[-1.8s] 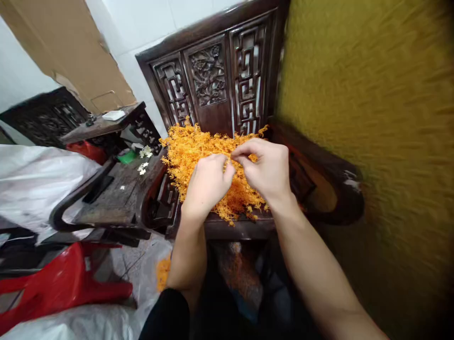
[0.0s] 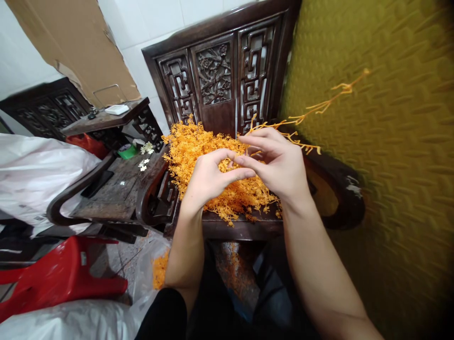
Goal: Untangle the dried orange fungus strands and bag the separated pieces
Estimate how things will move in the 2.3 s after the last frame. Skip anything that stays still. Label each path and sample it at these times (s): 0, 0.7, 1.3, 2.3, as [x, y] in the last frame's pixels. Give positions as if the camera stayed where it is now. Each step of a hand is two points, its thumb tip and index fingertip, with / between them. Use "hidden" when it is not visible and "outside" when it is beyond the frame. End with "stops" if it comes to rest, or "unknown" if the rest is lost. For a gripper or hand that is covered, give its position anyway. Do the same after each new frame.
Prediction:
nearly bare orange stem: [285, 125] [262, 133] [236, 160] [284, 126]
small handful of orange florets: [227, 165] [224, 166] [226, 166] [216, 157]
left hand: [255, 169]/[244, 165] [246, 170]/[242, 157] [239, 165]/[236, 168] [231, 155]/[222, 155]
right hand: [234, 158]/[236, 139] [243, 170]/[239, 150] [233, 163]/[242, 140] [251, 148]/[261, 138]

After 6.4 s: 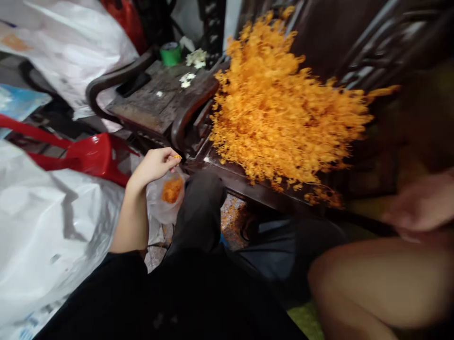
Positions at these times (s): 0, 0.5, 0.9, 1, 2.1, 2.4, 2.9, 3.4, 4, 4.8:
branched orange sprig with florets: hidden hidden hidden hidden outside outside outside [440, 57] outside [418, 31]

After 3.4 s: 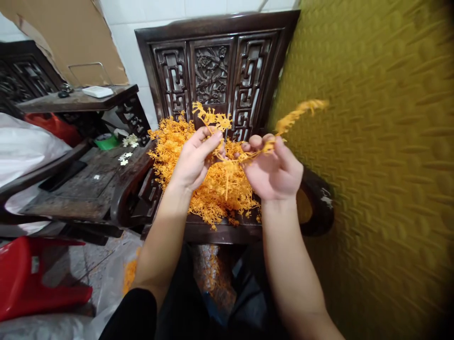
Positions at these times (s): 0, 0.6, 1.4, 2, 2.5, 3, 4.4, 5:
branched orange sprig with florets: [238, 157] [240, 149] [216, 156] [218, 145] [238, 150] [240, 179] [253, 146] [255, 139]
left hand: [219, 132]/[219, 134] [202, 129]/[210, 130] [222, 136]/[209, 138] [238, 147]/[224, 140] [237, 161]/[237, 152] [239, 156]/[238, 145] [249, 165]/[250, 169] [249, 164]/[255, 172]
right hand: [274, 137]/[257, 143] [279, 134]/[272, 136] [280, 141]/[293, 133] [228, 159]/[225, 151] [231, 163]/[239, 153] [240, 150]/[239, 153] [254, 139]/[252, 148] [254, 138]/[252, 146]

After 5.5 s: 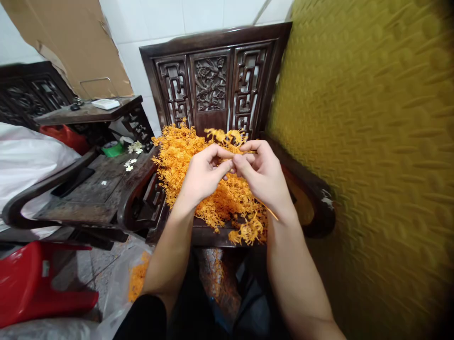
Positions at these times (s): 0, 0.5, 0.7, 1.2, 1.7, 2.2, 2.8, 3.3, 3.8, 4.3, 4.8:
branched orange sprig with florets: [238, 156] [244, 169] [242, 170] [259, 170] [236, 171] [233, 180] [232, 172] [237, 203] [245, 187] [236, 182] [233, 183]
small handful of orange florets: hidden hidden hidden [217, 146] hidden hidden hidden [201, 150] [202, 166] hidden hidden
left hand: [242, 161]/[234, 161] [248, 152]/[234, 155] [242, 150]/[232, 154] [218, 138]/[221, 150] [195, 124]/[189, 162] [221, 153]/[218, 151] [228, 157]/[216, 173] [208, 146]/[200, 169] [207, 158]/[213, 152] [228, 153]/[226, 154] [234, 163]/[223, 176]
right hand: [234, 156]/[242, 151] [251, 149]/[265, 156] [251, 149]/[263, 161] [289, 136]/[284, 150] [237, 155]/[236, 155] [238, 156]/[235, 164] [229, 158]/[232, 164] [250, 156]/[247, 163] [244, 153]/[235, 154] [232, 167]/[233, 179] [232, 158]/[232, 178]

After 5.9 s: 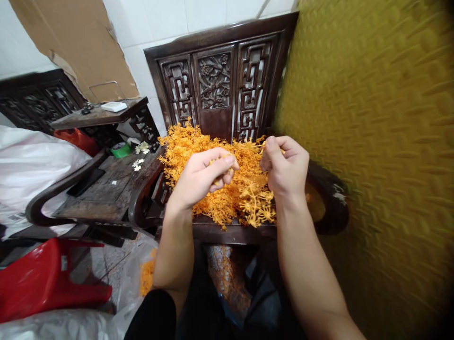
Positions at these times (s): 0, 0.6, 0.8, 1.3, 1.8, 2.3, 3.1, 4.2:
branched orange sprig with florets: [258, 191] [253, 202] [244, 207] [233, 206] [255, 177] [256, 146] [242, 144] [241, 152]
small handful of orange florets: [231, 167] [209, 155] [207, 152] [206, 149] [205, 146] hidden hidden hidden
left hand: [234, 159]/[234, 172] [232, 144]/[229, 151] [226, 139]/[220, 155] [191, 139]/[190, 152] [205, 130]/[207, 142] [203, 128]/[205, 154] [235, 142]/[221, 161] [244, 148]/[231, 172]
right hand: [268, 137]/[268, 152] [245, 149]/[245, 158] [234, 157]/[233, 166] [253, 157]/[249, 170] [291, 124]/[270, 136] [264, 154]/[278, 121] [242, 158]/[243, 154] [235, 171]/[238, 168]

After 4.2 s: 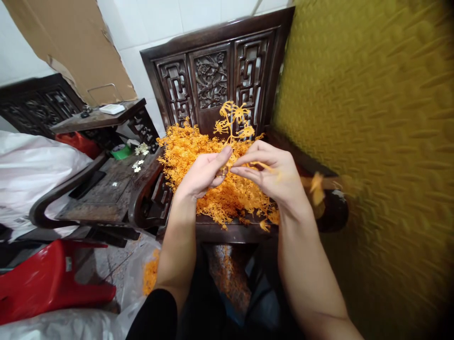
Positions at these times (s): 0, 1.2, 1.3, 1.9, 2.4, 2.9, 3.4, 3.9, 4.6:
branched orange sprig with florets: [236, 151] [253, 152] [255, 152] [253, 163] [262, 164] [299, 155] [259, 165] [248, 162] [241, 155]
left hand: [238, 147]/[227, 172] [243, 170]/[231, 184] [242, 169]/[230, 183] [227, 173]/[229, 172] [240, 173]/[230, 189] [248, 191]/[232, 213] [235, 152]/[237, 154] [237, 156]/[230, 166] [237, 148]/[222, 166]
right hand: [230, 170]/[233, 167] [238, 150]/[242, 162] [240, 147]/[241, 160] [227, 168]/[240, 169] [238, 161]/[256, 163] unknown

